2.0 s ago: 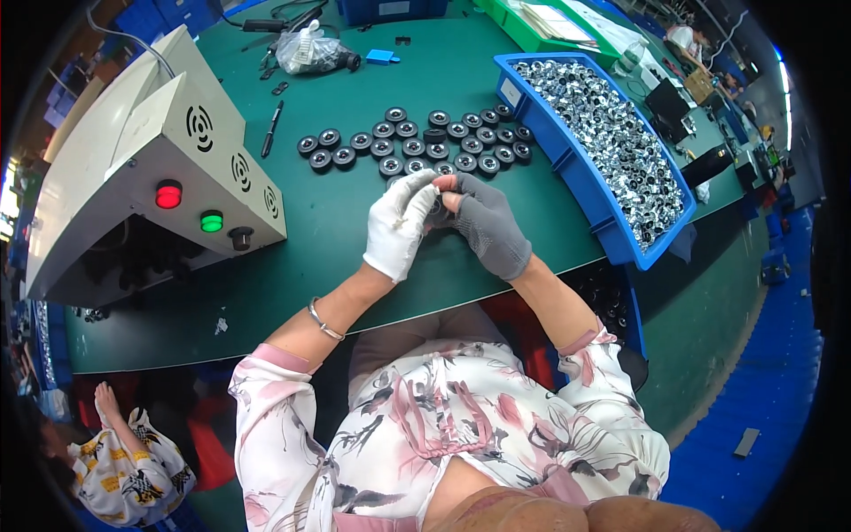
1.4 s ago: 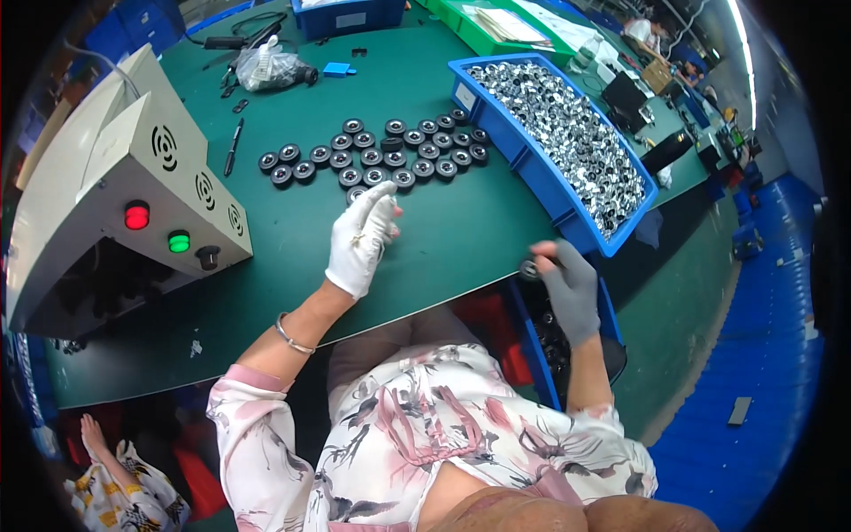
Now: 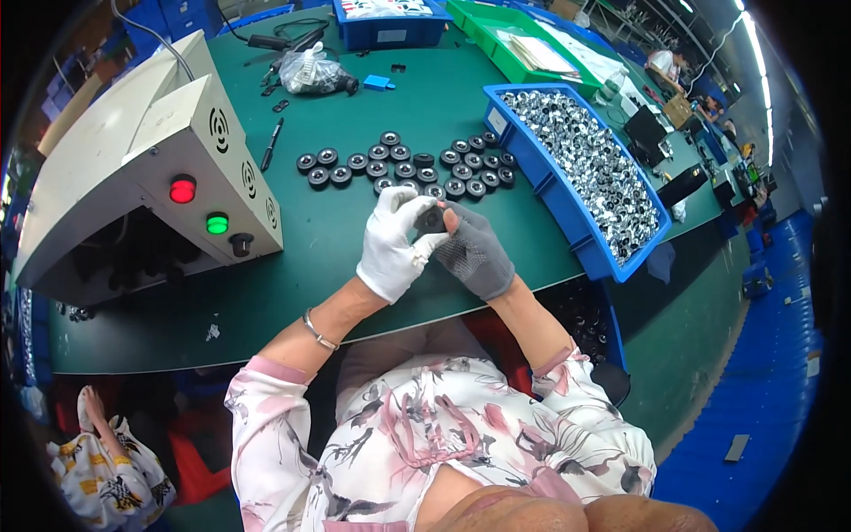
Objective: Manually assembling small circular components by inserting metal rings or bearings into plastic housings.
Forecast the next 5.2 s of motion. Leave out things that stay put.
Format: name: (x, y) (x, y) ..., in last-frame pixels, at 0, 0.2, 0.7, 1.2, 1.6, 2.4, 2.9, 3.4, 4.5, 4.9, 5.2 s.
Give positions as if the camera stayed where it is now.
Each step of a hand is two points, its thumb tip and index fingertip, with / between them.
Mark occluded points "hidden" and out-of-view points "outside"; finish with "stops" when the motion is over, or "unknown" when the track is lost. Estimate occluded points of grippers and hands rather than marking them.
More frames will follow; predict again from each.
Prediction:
black wheel with metal hub: (431, 221) (449, 242) (475, 349) (480, 383) (462, 377) (469, 359) (465, 342) (459, 353) hidden hidden hidden
left hand: (442, 239)/(434, 203) (454, 263)/(447, 219) (476, 357)/(473, 327) (477, 385)/(479, 361) (462, 372)/(461, 356) (469, 368)/(466, 340) (451, 358)/(452, 334) (448, 362)/(454, 339) (457, 365)/(468, 333) (438, 397)/(435, 365) (436, 395)/(419, 379)
right hand: (457, 207)/(422, 206) (470, 229)/(435, 233) (492, 334)/(452, 342) (494, 359)/(461, 375) (477, 360)/(459, 369) (472, 343)/(464, 360) (456, 351)/(461, 354) (455, 353)/(446, 359) (462, 367)/(455, 357) (422, 393)/(422, 385) (419, 372)/(426, 371)

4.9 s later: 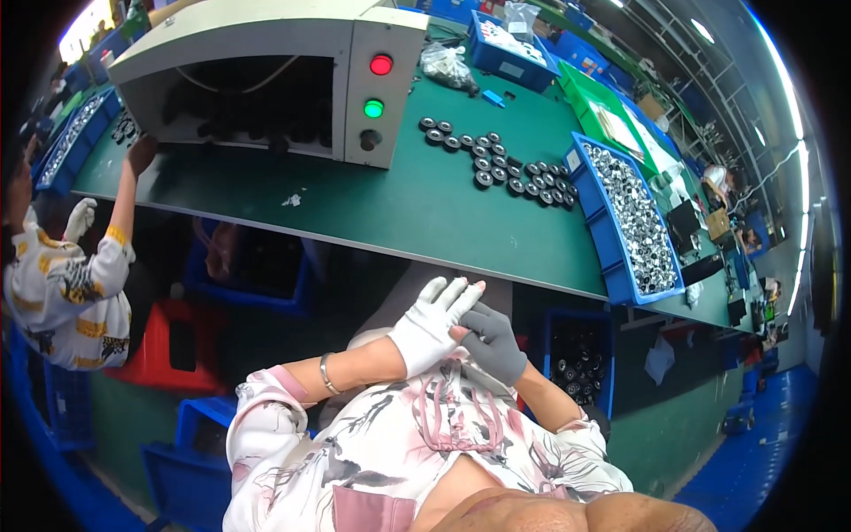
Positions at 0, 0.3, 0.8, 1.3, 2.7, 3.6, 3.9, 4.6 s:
black wheel with metal hub: (427, 124) (427, 124) (427, 124) (427, 124) (485, 184) stops
left hand: (460, 351)/(470, 318) (458, 349)/(449, 328) (467, 282)/(469, 266) (446, 200)/(444, 185) (495, 199)/(501, 170) (491, 199)/(496, 169) (486, 193)/(488, 163) (486, 190)/(488, 182)
right hand: (454, 333)/(456, 328) (464, 307)/(470, 308) (466, 287)/(473, 283) (449, 146)/(451, 149) (501, 177)/(484, 174) (503, 172)/(477, 174) (495, 175)/(479, 178) (501, 173)/(489, 181)

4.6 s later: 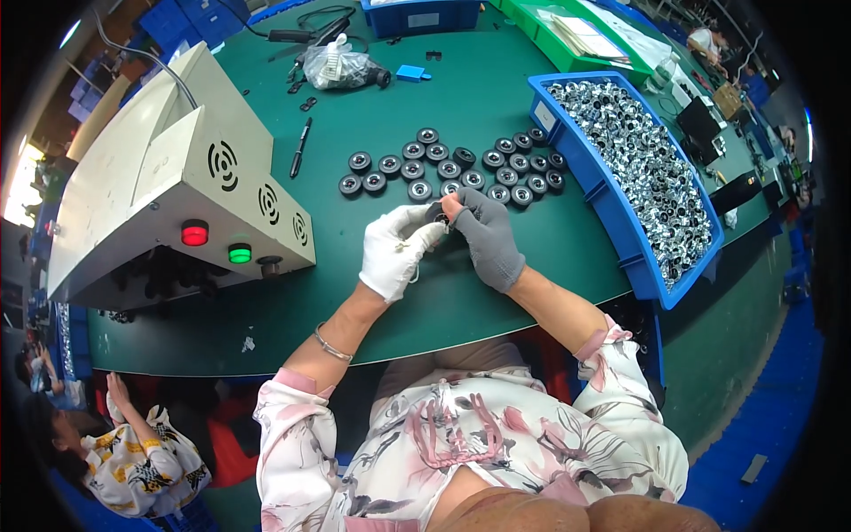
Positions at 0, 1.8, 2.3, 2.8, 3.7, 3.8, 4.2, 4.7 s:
black wheel with metal hub: (464, 157) (446, 228) (449, 234) (455, 228) (494, 271) (491, 278) (585, 329) hidden
left hand: (439, 228)/(439, 211) (462, 247)/(448, 203) (460, 251)/(453, 215) (450, 235)/(463, 224) (475, 277)/(482, 265) (475, 284)/(481, 272) (463, 261)/(465, 240) (458, 240)/(463, 226)
right hand: (448, 202)/(439, 213) (462, 216)/(434, 223) (448, 242)/(434, 234) (447, 254)/(442, 210) (494, 269)/(493, 264) (495, 273)/(491, 272) (597, 331)/(597, 323) (459, 144)/(447, 129)

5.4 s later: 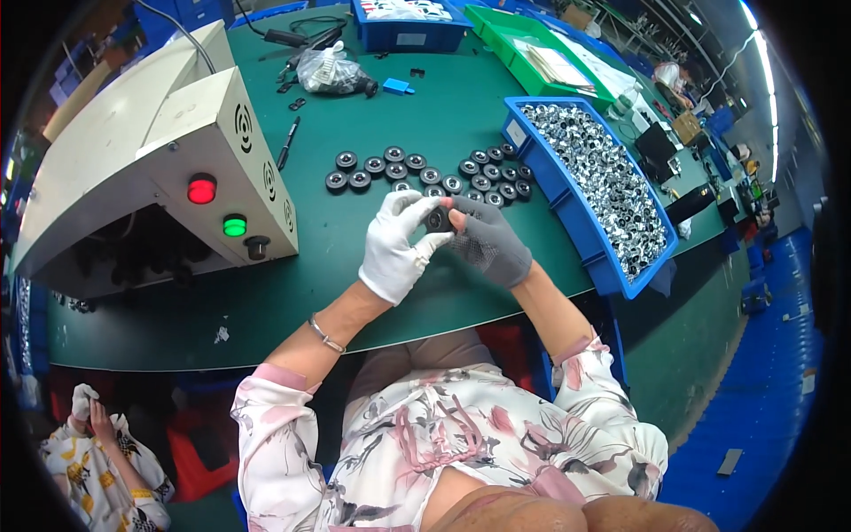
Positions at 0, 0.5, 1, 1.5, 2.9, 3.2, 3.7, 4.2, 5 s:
black wheel with metal hub: (437, 219) (435, 235) (437, 235) (438, 228) (450, 367) (454, 366) (452, 364) (453, 364) (465, 358)
left hand: (442, 235)/(437, 191) (450, 254)/(440, 219) (447, 252)/(441, 214) (444, 249)/(440, 208) (439, 352)/(456, 352) (442, 349)/(461, 352) (443, 352)/(459, 351) (443, 355)/(457, 352) (450, 362)/(447, 350)
right hand: (454, 215)/(430, 202) (455, 222)/(426, 221) (457, 222)/(425, 226) (453, 234)/(431, 212) (441, 378)/(449, 353) (443, 375)/(451, 351) (441, 375)/(449, 352) (444, 373)/(447, 350) (458, 365)/(457, 353)

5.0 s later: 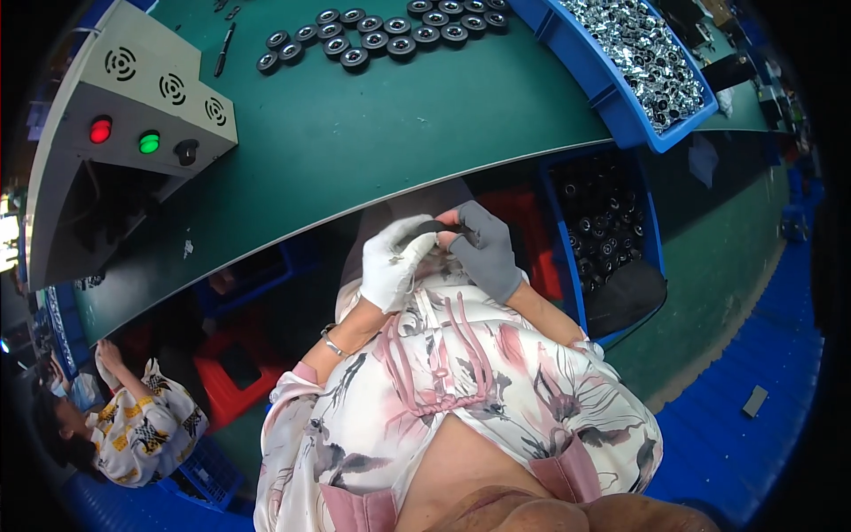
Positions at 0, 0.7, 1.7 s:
black wheel with metal hub: (449, 230) (156, 201) hidden
left hand: (431, 236)/(431, 222) (157, 195)/(148, 188) (164, 128)/(159, 120)
right hand: (442, 239)/(441, 225) (400, 168)/(388, 158) (329, 32)/(311, 16)

